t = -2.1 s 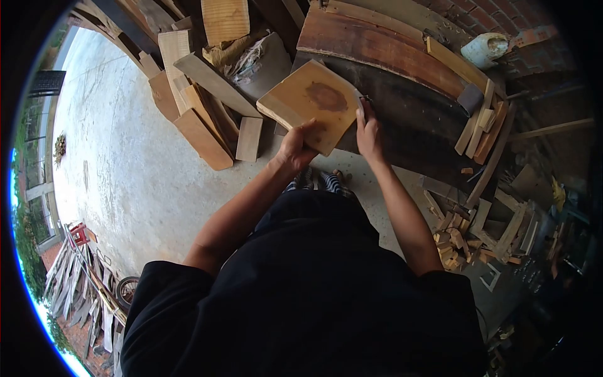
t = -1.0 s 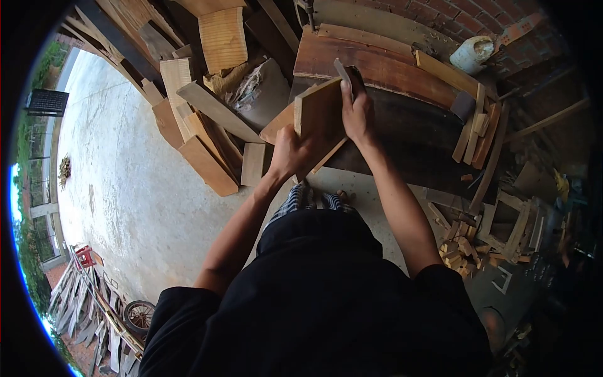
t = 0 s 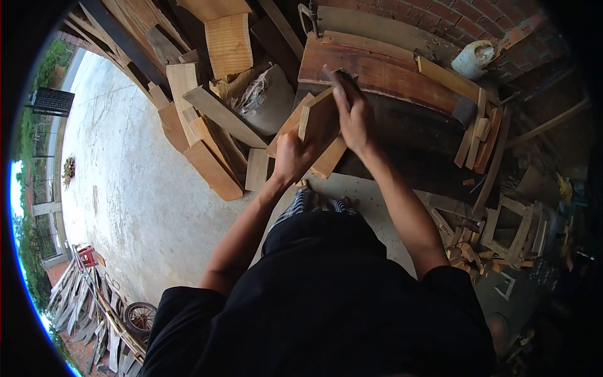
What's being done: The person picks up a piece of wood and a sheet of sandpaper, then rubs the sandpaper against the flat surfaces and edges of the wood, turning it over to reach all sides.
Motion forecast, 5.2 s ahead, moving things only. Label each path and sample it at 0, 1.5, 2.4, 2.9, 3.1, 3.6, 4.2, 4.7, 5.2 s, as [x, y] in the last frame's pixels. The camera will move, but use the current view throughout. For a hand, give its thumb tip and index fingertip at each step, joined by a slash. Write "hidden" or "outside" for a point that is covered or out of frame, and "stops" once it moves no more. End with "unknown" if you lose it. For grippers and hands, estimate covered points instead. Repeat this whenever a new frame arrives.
square wooden board with a dark stain: [320, 123] [315, 129] [315, 127] [312, 126] [314, 120] [330, 133] [323, 136] [316, 128] [310, 129]
dark folded sandpaper: [342, 85] [320, 97] [335, 91] [341, 81] [379, 77] [349, 74] [327, 81] [313, 91] [319, 84]
left hand: [315, 138]/[313, 132] [308, 147]/[305, 143] [308, 145]/[307, 137] [302, 146]/[301, 139] [297, 143]/[297, 136] [306, 134]/[311, 126] [317, 139]/[317, 136] [313, 132]/[312, 123] [303, 133]/[305, 125]
right hand: [332, 95]/[328, 80] [320, 121]/[309, 95] [337, 106]/[330, 85] [338, 98]/[333, 84] [372, 83]/[374, 81] [341, 88]/[348, 58] [315, 97]/[318, 74] [306, 97]/[309, 77] [308, 89]/[310, 77]

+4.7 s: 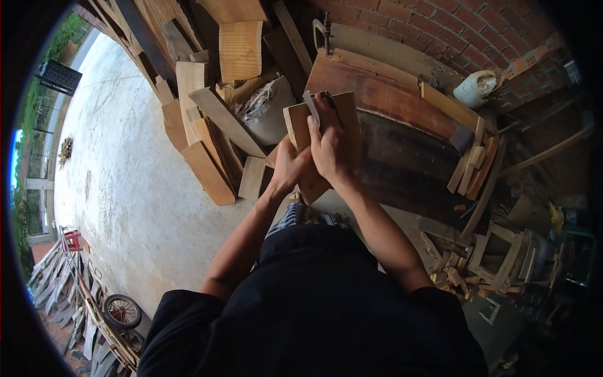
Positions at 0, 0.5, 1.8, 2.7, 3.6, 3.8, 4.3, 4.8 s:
square wooden board with a dark stain: [318, 143] [313, 143] [316, 142] [321, 142] [322, 165] [317, 134] [314, 136] [305, 132]
dark folded sandpaper: [320, 107] [326, 101] [309, 104] [321, 101] [334, 105] [365, 97] [353, 91] [323, 103]
left hand: [315, 147]/[314, 138] [306, 147]/[308, 139] [309, 145]/[311, 141] [311, 146]/[311, 143] [294, 131]/[310, 135] [274, 131]/[299, 126] [303, 155]/[303, 140] [301, 149]/[303, 134]
right hand: [313, 112]/[318, 94] [315, 105]/[318, 93] [310, 120]/[311, 95] [320, 112]/[321, 95] [329, 117]/[328, 105] [348, 101]/[347, 95] [348, 91]/[348, 79] [313, 114]/[310, 92]

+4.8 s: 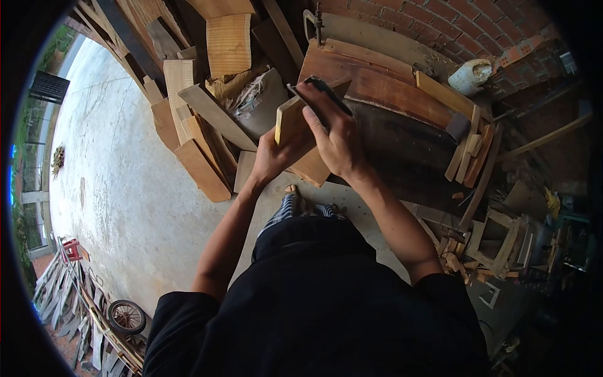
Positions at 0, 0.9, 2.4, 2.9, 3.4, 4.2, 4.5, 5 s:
square wooden board with a dark stain: [301, 127] [306, 125] [320, 115] [348, 146] [332, 137] [316, 130] [305, 144] [307, 153]
dark folded sandpaper: [320, 98] [319, 89] [371, 80] [398, 105] [372, 101] [339, 84] [338, 118] [340, 132]
left hand: [298, 144]/[299, 129] [301, 141]/[304, 130] [297, 140]/[300, 127] [311, 140]/[323, 140] [272, 133]/[295, 126] [300, 136]/[299, 131] [279, 152]/[285, 149] [281, 152]/[302, 150]
right hand: [310, 110]/[307, 87] [323, 109]/[304, 86] [372, 95]/[370, 81] [406, 109]/[396, 101] [374, 99]/[371, 100] [334, 103]/[333, 85] [332, 122]/[335, 119] [330, 139]/[333, 132]

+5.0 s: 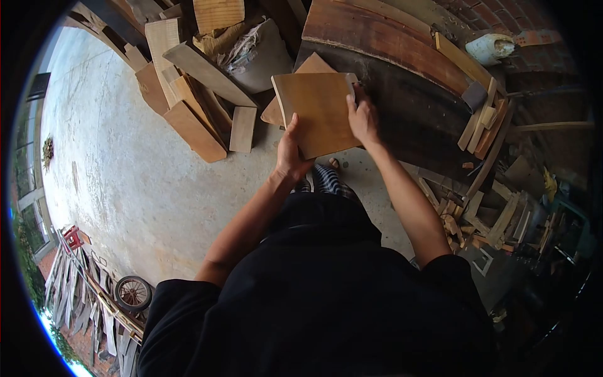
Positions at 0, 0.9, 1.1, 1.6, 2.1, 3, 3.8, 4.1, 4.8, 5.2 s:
square wooden board with a dark stain: [318, 112] [322, 114] [326, 112] [329, 109] [321, 111] [326, 107] [356, 84] [352, 75] stops
dark folded sandpaper: [355, 90] [316, 98] [315, 86] [289, 95] [341, 79] [365, 128] [395, 94] [392, 80] [396, 73] [382, 55]
left hand: [289, 113]/[313, 110] [302, 130]/[302, 123] [305, 131]/[303, 124] [305, 131]/[304, 124] [306, 129]/[305, 123] [310, 122]/[310, 117] [344, 88]/[352, 87] [336, 77]/[344, 77] [339, 72]/[346, 71] [320, 84]/[335, 84]
right hand: [344, 98]/[347, 89] [311, 114]/[307, 91] [310, 94]/[311, 76] [296, 104]/[287, 84] [330, 96]/[329, 73] [362, 148]/[358, 121] [390, 106]/[395, 85] [379, 98]/[383, 71] [384, 91]/[389, 60] [373, 74]/[380, 41]

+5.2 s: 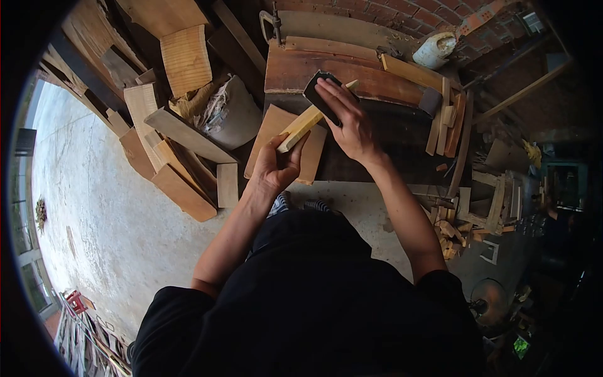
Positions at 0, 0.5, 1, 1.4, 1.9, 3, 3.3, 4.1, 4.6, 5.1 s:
square wooden board with a dark stain: [311, 117] [294, 121] [314, 111] [315, 116] [304, 134] [309, 133] [314, 136] [315, 121] [312, 134] [289, 139]
dark folded sandpaper: [328, 95] [329, 88] [283, 146] [303, 143] [356, 116] [352, 119] [367, 108] [394, 102] [354, 66] [292, 116]
left hand: [284, 132]/[297, 129] [271, 133]/[283, 126] [273, 134]/[285, 127] [277, 140]/[288, 134] [284, 142]/[294, 137] [298, 141]/[302, 136] [299, 148]/[302, 143] [240, 139]/[269, 130] [290, 141]/[293, 130] [292, 152]/[290, 144]
right hand: [325, 113]/[323, 84] [319, 108]/[310, 85] [300, 147]/[282, 129] [319, 148]/[299, 130] [349, 136]/[337, 114] [347, 139]/[340, 117] [365, 119]/[364, 106] [391, 109]/[375, 102] [369, 75]/[348, 74] [297, 126]/[292, 107]

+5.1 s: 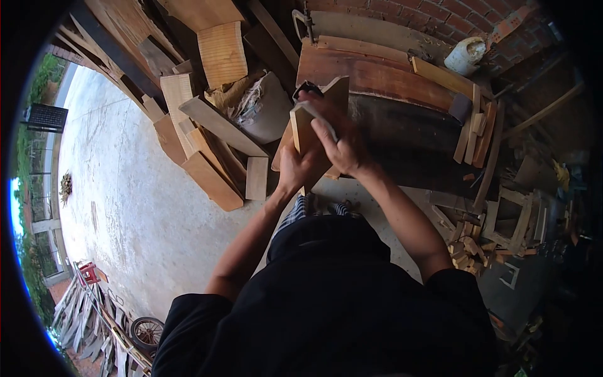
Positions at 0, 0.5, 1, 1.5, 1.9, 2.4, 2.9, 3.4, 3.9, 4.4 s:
square wooden board with a dark stain: [313, 130] [318, 118] [321, 107] [328, 134] [328, 137] [322, 126] [319, 131] [321, 121] [316, 128] [318, 132]
dark folded sandpaper: [314, 106] [381, 78] [374, 79] [365, 69] [355, 65] [338, 92] [344, 86] [315, 109] [335, 94] [332, 87]
left hand: [314, 143]/[314, 135] [312, 140]/[311, 131] [318, 137]/[322, 130] [303, 148]/[321, 126] [325, 149]/[326, 127] [319, 128]/[320, 115] [312, 130]/[310, 120] [311, 129]/[310, 117] stops
right hand: [318, 116]/[315, 98] [372, 83]/[371, 79] [379, 70]/[364, 77] [362, 64]/[358, 78] [350, 67]/[358, 50] [335, 97]/[328, 80] [320, 106]/[318, 85] [313, 122]/[306, 96] [325, 112]/[321, 88] [322, 109]/[315, 90]

